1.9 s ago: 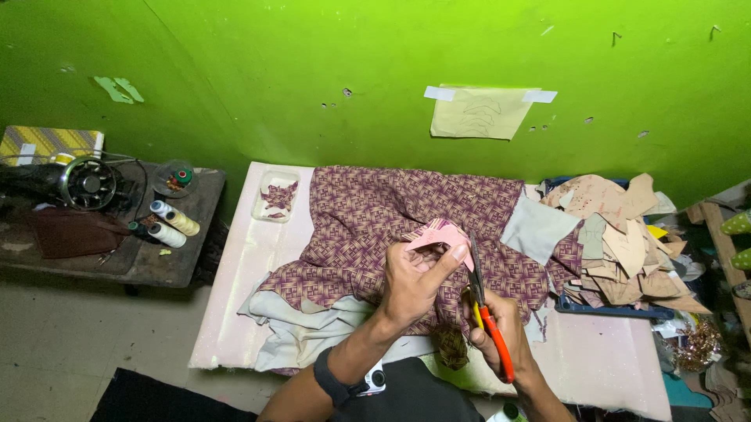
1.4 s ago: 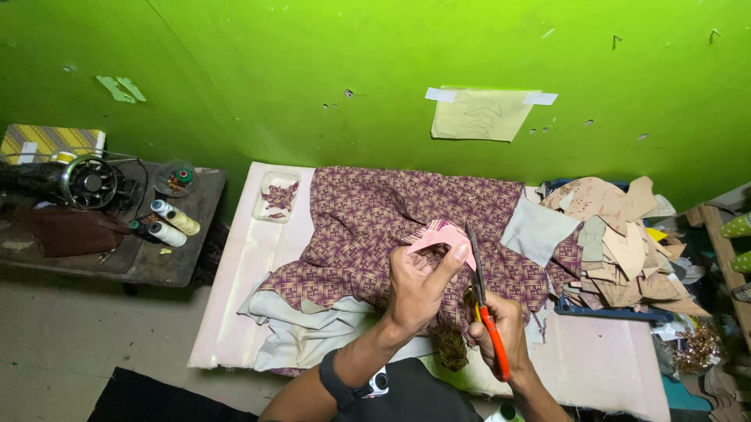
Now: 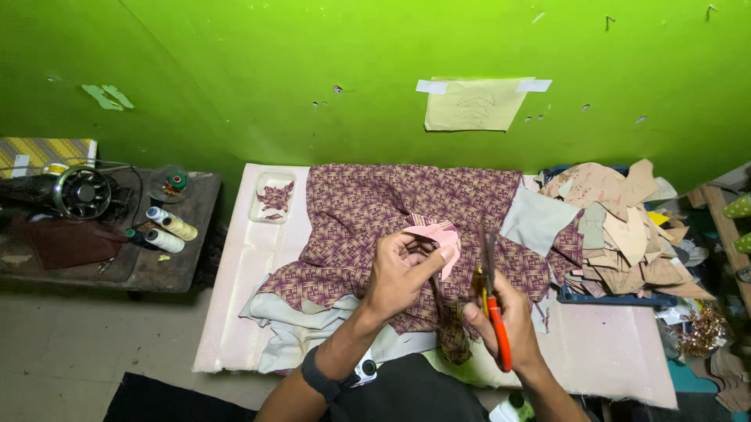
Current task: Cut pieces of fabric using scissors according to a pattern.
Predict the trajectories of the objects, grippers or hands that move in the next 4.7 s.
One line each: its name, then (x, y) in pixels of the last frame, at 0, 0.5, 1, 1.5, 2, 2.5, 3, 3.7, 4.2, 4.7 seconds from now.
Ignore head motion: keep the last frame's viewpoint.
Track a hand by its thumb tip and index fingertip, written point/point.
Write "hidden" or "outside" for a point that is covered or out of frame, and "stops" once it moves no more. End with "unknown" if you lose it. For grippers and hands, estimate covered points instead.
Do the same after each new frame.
orange-handled scissors: (490, 299) (472, 303) (477, 304) (479, 303) (481, 302) (500, 286) (519, 280) (493, 322) (492, 348) (494, 357)
pink pattern template with small fabric piece: (441, 239) (440, 236) (445, 237) (440, 236) (445, 240) (438, 236) (457, 261) (433, 236) (446, 275) (452, 298)
left hand: (446, 253)/(450, 242) (444, 250)/(447, 237) (450, 253)/(453, 239) (446, 251)/(449, 239) (452, 258)/(454, 246) (445, 246)/(447, 239) (462, 270)/(464, 261) (429, 245)/(428, 225) (435, 281)/(440, 265) (439, 306)/(444, 295)
right hand: (465, 305)/(479, 299) (463, 325)/(460, 311) (475, 324)/(463, 318) (471, 326)/(477, 322) (468, 322)/(468, 313) (473, 299)/(476, 292) (477, 276)/(495, 275) (489, 341)/(488, 337) (512, 378)/(499, 368) (518, 388)/(499, 374)

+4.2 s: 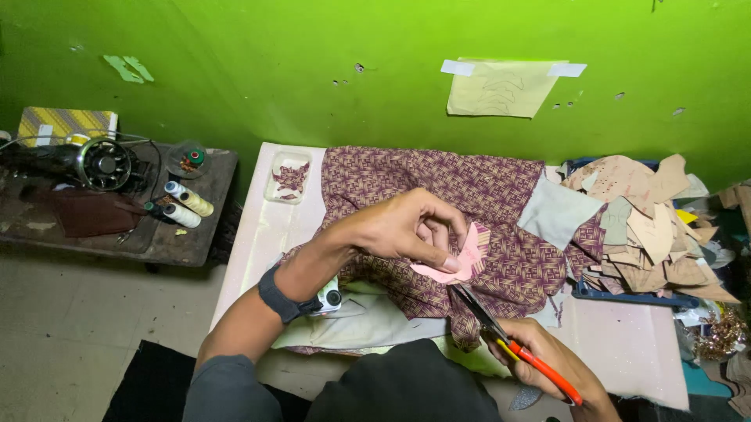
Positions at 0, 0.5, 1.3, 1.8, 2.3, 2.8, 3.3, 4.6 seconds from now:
pink pattern template with small fabric piece: (462, 260) (467, 283) (471, 291) (471, 288) (475, 283) (463, 264) (478, 280) (475, 268)
left hand: (451, 265)/(457, 250) (454, 289)/(459, 279) (457, 299)/(464, 288) (456, 294)/(464, 285) (456, 288)/(465, 279) (448, 266)/(456, 258) (463, 287)/(467, 279) (460, 278)/(465, 272)
right hand: (522, 367)/(507, 358) (528, 378)/(507, 364) (523, 383)/(489, 360) (528, 377)/(515, 367) (526, 376)/(517, 361) (531, 373)/(507, 351) (528, 378)/(500, 351) (517, 385)/(508, 338)

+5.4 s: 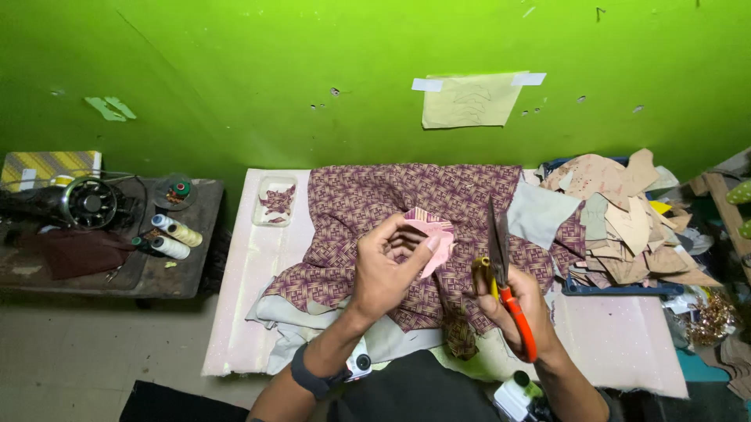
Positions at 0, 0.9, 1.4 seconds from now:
orange-handled scissors: (502, 285) (496, 331) (494, 334)
pink pattern template with small fabric piece: (435, 238) (440, 256) (445, 265)
left hand: (431, 241)/(430, 232) (430, 256)/(435, 248) (435, 267)/(440, 260)
right hand: (478, 303)/(487, 297) (519, 366)/(500, 347) (514, 372)/(505, 350)

